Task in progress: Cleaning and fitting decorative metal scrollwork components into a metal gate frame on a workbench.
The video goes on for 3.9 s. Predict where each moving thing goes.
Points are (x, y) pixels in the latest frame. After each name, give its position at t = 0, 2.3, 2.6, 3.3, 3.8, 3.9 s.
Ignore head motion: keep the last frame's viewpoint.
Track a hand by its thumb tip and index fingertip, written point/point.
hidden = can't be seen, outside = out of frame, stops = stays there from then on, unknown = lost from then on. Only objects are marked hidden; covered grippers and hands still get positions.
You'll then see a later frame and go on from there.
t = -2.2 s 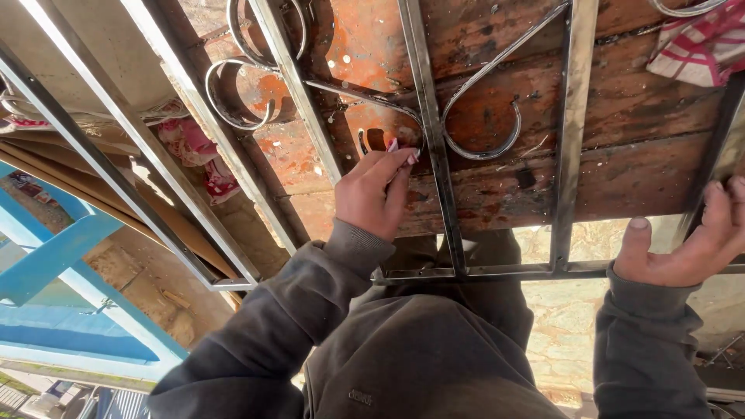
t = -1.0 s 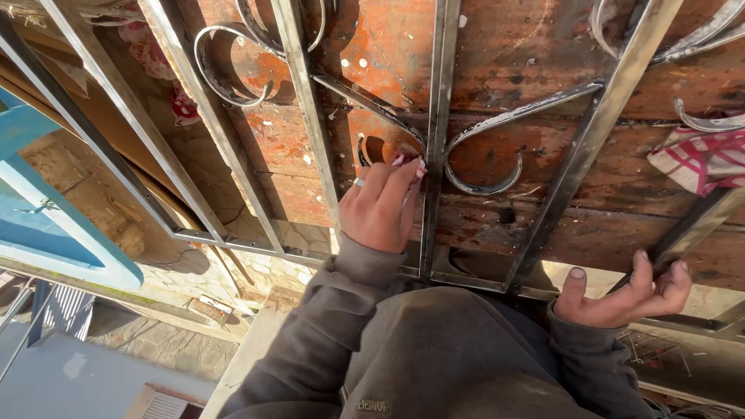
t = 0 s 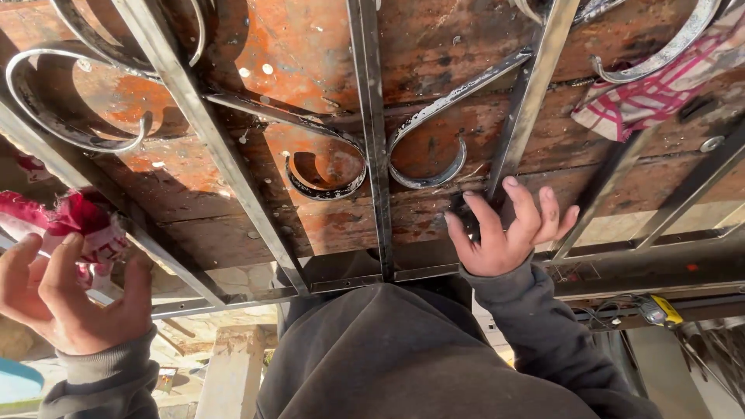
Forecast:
small crumpled red and pink floral rag: (72, 230) (129, 166) stops
small black piece of sandpaper: (696, 109) hidden hidden hidden (672, 115) (628, 143)
left hand: (125, 265)/(79, 249) (321, 360)/(284, 361) (367, 304)/(340, 289) (712, 88)/(726, 67) (675, 130)/(674, 111) (631, 158)/(634, 131)

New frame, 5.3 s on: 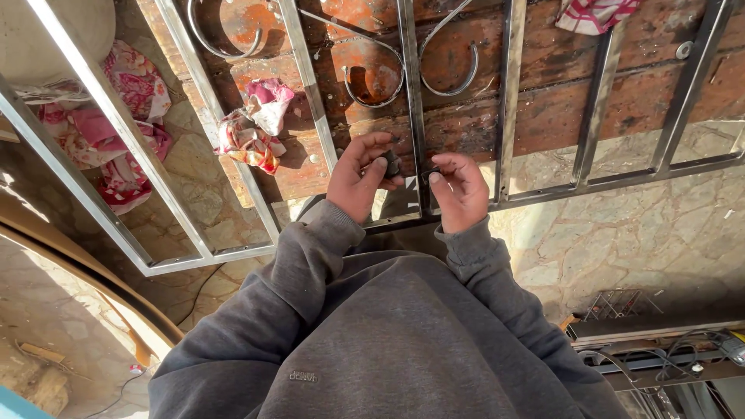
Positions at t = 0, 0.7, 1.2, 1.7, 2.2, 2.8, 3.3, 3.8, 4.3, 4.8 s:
small black piece of sandpaper: (390, 165) (453, 153) (457, 158) (445, 171) (412, 144) hidden hidden hidden hidden hidden
left hand: (381, 161)/(387, 142) (439, 162)/(443, 142) (449, 168)/(447, 157) (441, 178)/(441, 163) (406, 146)/(415, 130) (375, 101)/(386, 86) (370, 112)/(384, 83) (371, 97)/(388, 77) (361, 105)/(379, 79) (355, 88)/(381, 78)
right hand: (435, 176)/(437, 162) (455, 161)/(463, 140) (463, 167)/(462, 145) (445, 180)/(450, 166) (409, 154)/(420, 136) (493, 43)/(492, 12) (496, 39)/(493, 16) (499, 38)/(499, 14) (499, 39)/(498, 17) (500, 44)/(500, 23)

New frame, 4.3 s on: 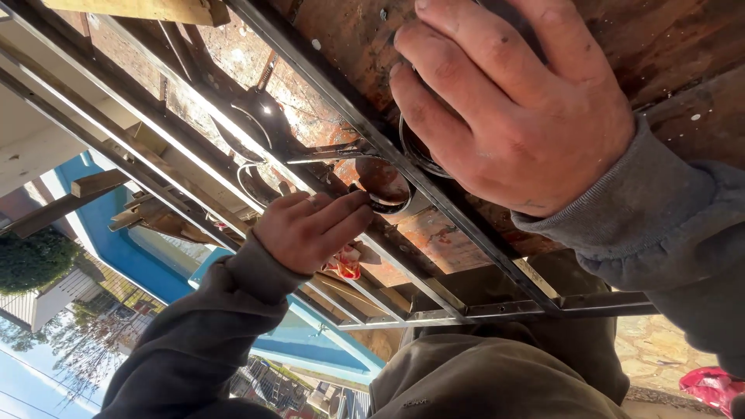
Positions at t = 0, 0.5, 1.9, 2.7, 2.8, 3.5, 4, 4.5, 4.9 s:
small black piece of sandpaper: hidden hidden (359, 183) (375, 203) (361, 191) hidden hidden hidden hidden
left hand: (357, 236)/(365, 201) (346, 220)/(368, 198) (363, 229)/(368, 189) (370, 215)/(371, 199) (374, 215)/(371, 202) (386, 216)/(378, 202) (373, 219)/(375, 195) (361, 220)/(373, 194) (353, 219)/(363, 200)
right hand: (470, 105)/(445, 77) (481, 107)/(461, 76) (467, 101)/(449, 72) (461, 104)/(445, 78) (459, 103)/(445, 79) (463, 106)/(447, 76) (456, 108)/(445, 70) (428, 100)/(408, 44) (433, 105)/(413, 50)

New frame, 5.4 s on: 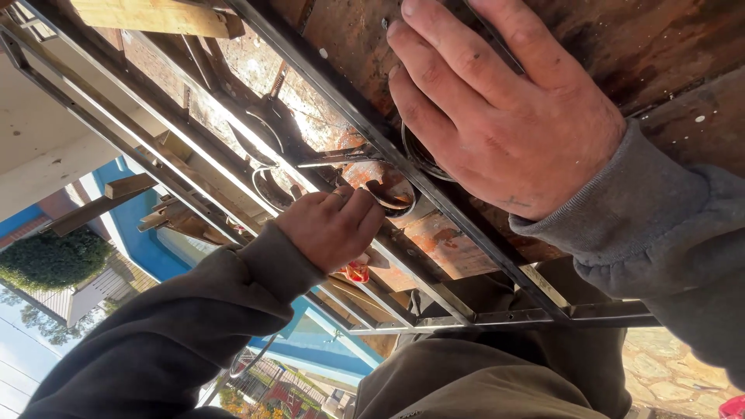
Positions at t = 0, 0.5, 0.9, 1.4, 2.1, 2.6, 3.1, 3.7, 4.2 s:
small crumpled red and pink floral rag: (356, 269) (356, 269) (356, 269) (356, 269) (356, 269) (356, 269) (356, 269) (410, 198) (420, 189)
small black piece of sandpaper: hidden hidden hidden hidden hidden hidden (301, 245) (322, 267) (330, 269)
left hand: (375, 232)/(377, 210) (385, 225)/(386, 212) (383, 224)/(389, 208) (396, 223)/(398, 210) (371, 220)/(377, 203) (393, 227)/(398, 210) (302, 260)/(300, 247) (319, 271)/(316, 264) (328, 270)/(325, 264)
right hand: (429, 98)/(408, 40) (430, 99)/(418, 39) (435, 104)/(435, 50) (434, 100)/(441, 53) (439, 97)/(441, 55) (436, 102)/(427, 52) (366, 220)/(339, 194) (371, 234)/(343, 221) (395, 215)/(375, 207)

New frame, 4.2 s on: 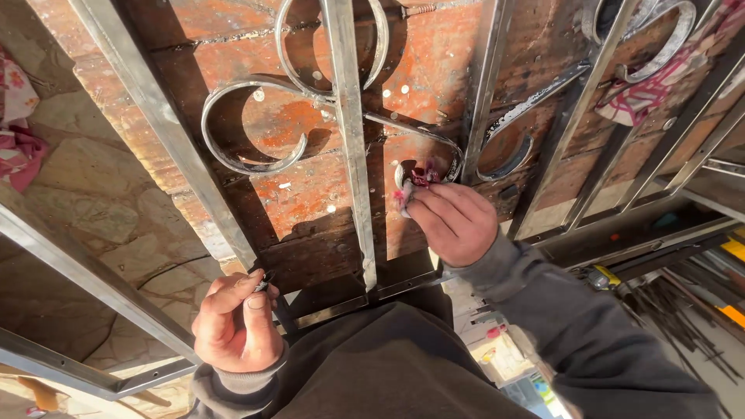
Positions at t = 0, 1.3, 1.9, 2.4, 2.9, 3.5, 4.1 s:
small crumpled red and pink floral rag: (417, 186) (534, 184) (547, 182) (553, 182) (554, 182) (568, 174) (577, 171)
small black piece of sandpaper: (263, 282) (376, 182) (366, 173) (359, 178) (348, 178) hidden hidden
left hand: (255, 285)/(252, 276) (370, 203)/(378, 177) (374, 204)/(371, 187) (365, 209)/(362, 186) (363, 216)/(362, 194) (397, 221)/(389, 200) (400, 214)/(393, 196)
right hand: (425, 207)/(417, 198) (547, 181)/(546, 173) (550, 187)/(544, 171) (554, 190)/(548, 173) (551, 188)/(547, 172) (560, 184)/(562, 164) (566, 180)/(571, 162)

